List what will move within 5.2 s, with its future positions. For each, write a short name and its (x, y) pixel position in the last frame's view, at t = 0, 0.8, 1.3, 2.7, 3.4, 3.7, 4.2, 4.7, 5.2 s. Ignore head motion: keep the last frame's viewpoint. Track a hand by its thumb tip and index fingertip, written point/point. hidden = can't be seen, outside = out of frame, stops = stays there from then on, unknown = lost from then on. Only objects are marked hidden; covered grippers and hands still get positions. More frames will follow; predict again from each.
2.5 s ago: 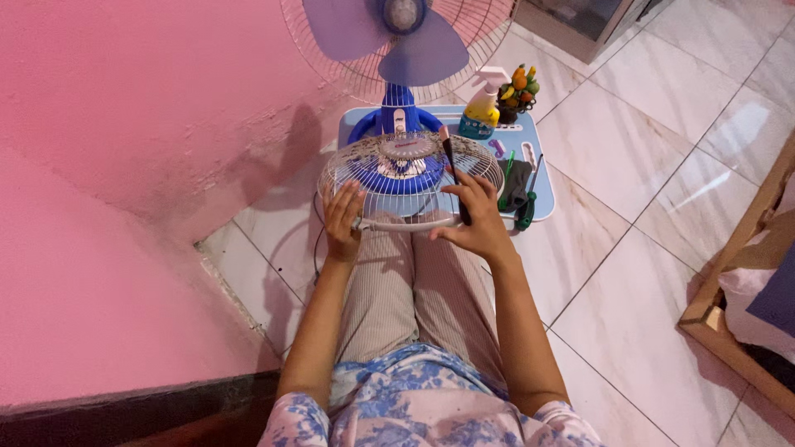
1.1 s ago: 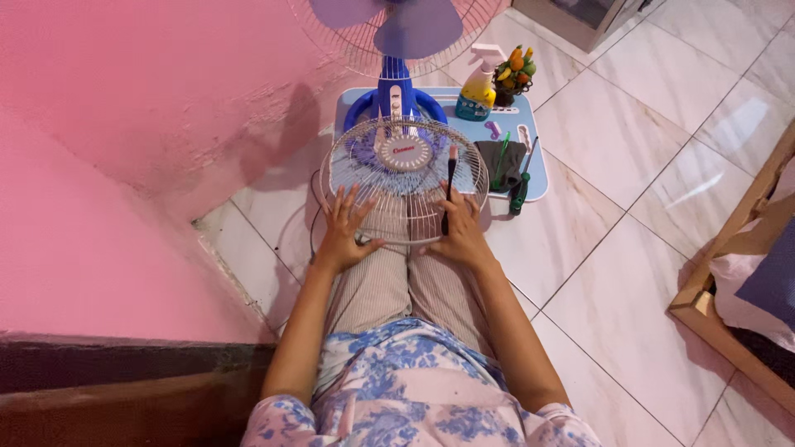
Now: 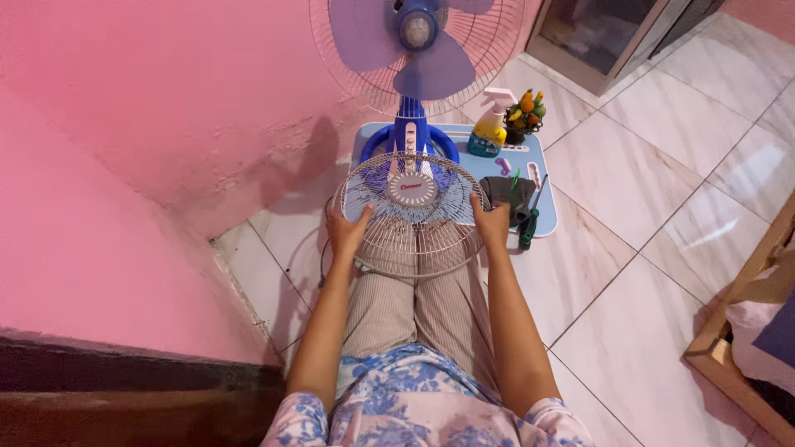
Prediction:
round wire fan grille with Cosmos logo: (411, 199) (416, 174) (414, 145) (415, 153) stops
small black-handled brush: (489, 199) (518, 194) (515, 159) (458, 150) (398, 166) (400, 171) (394, 173) (405, 161) (404, 178)
left hand: (371, 208)/(348, 198) (365, 202)/(318, 176) (364, 170)/(317, 136) (368, 176)/(313, 138) (370, 166)/(314, 129) (371, 167)/(315, 130) (375, 168)/(314, 131) stops
right hand: (472, 194)/(497, 201) (489, 196)/(509, 189) (484, 166)/(505, 157) (460, 158)/(460, 142) (397, 175)/(397, 158) (396, 175)/(396, 161) (393, 181)/(397, 168) (403, 176)/(404, 164) (402, 181)/(402, 173)

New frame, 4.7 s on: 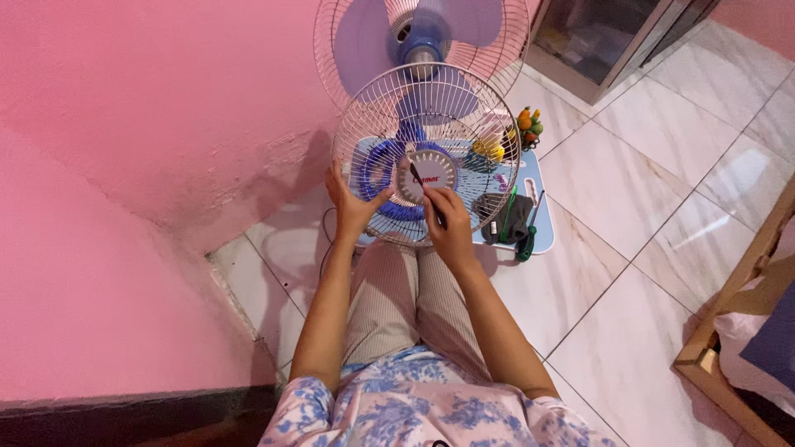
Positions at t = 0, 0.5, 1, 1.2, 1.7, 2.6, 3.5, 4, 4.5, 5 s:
small black-handled brush: (424, 190) (423, 205) (429, 206) (438, 196) (432, 188) (437, 209) (445, 207) (456, 183) (491, 175) (542, 190)
left hand: (392, 193)/(333, 157) (392, 193)/(334, 158) (393, 193)/(334, 158) (393, 194)/(333, 159) (393, 194)/(332, 159) (390, 194)/(330, 160) (387, 195)/(328, 165) (398, 197)/(389, 184) (485, 220)/(483, 206) (527, 228)/(529, 219)
right hand: (422, 204)/(423, 192) (421, 209)/(421, 201) (428, 208)/(429, 201) (437, 200)/(437, 192) (432, 194)/(432, 186) (440, 210)/(437, 206) (446, 208)/(446, 203) (453, 216)/(459, 193) (495, 203)/(498, 191) (538, 219)/(538, 214)

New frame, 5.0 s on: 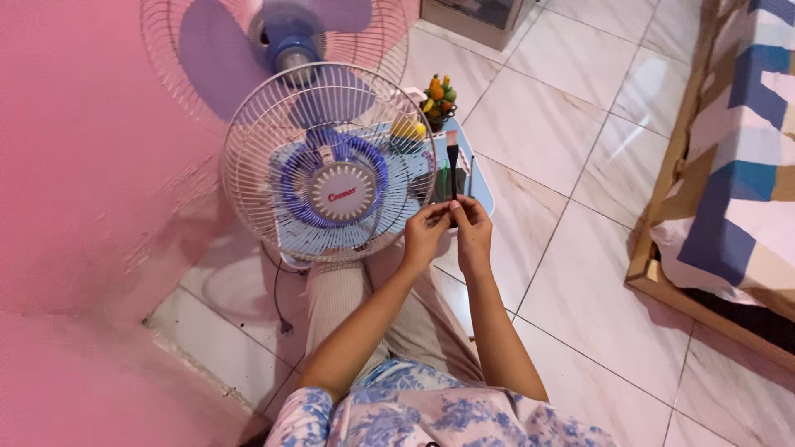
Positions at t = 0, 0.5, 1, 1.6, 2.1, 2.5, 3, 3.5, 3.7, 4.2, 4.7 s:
round wire fan grille with Cosmos logo: (339, 187) (339, 187) (339, 187) (339, 187) (339, 187) (339, 187) (339, 187) (337, 180) (338, 185) (333, 180) (319, 140)
small black-handled brush: (453, 173) (473, 179) (460, 192) (456, 190) (454, 188) hidden hidden hidden hidden hidden hidden
left hand: (450, 214)/(450, 204) (469, 200)/(471, 195) (457, 200)/(460, 196) (456, 190)/(462, 194) (453, 193)/(464, 200) (460, 198)/(454, 183) (330, 197)/(278, 180) (277, 214)/(212, 206) (278, 220)/(240, 200) (272, 228)/(229, 207) (273, 205)/(213, 187)
right hand: (455, 204)/(456, 198) (476, 202)/(474, 194) (459, 201)/(457, 198) (457, 203)/(457, 199) (463, 197)/(466, 193) (462, 177)/(462, 171) (416, 189)/(445, 170) (396, 206)/(430, 194) (392, 218)/(404, 203) (397, 205)/(426, 179) (396, 155)/(442, 117)

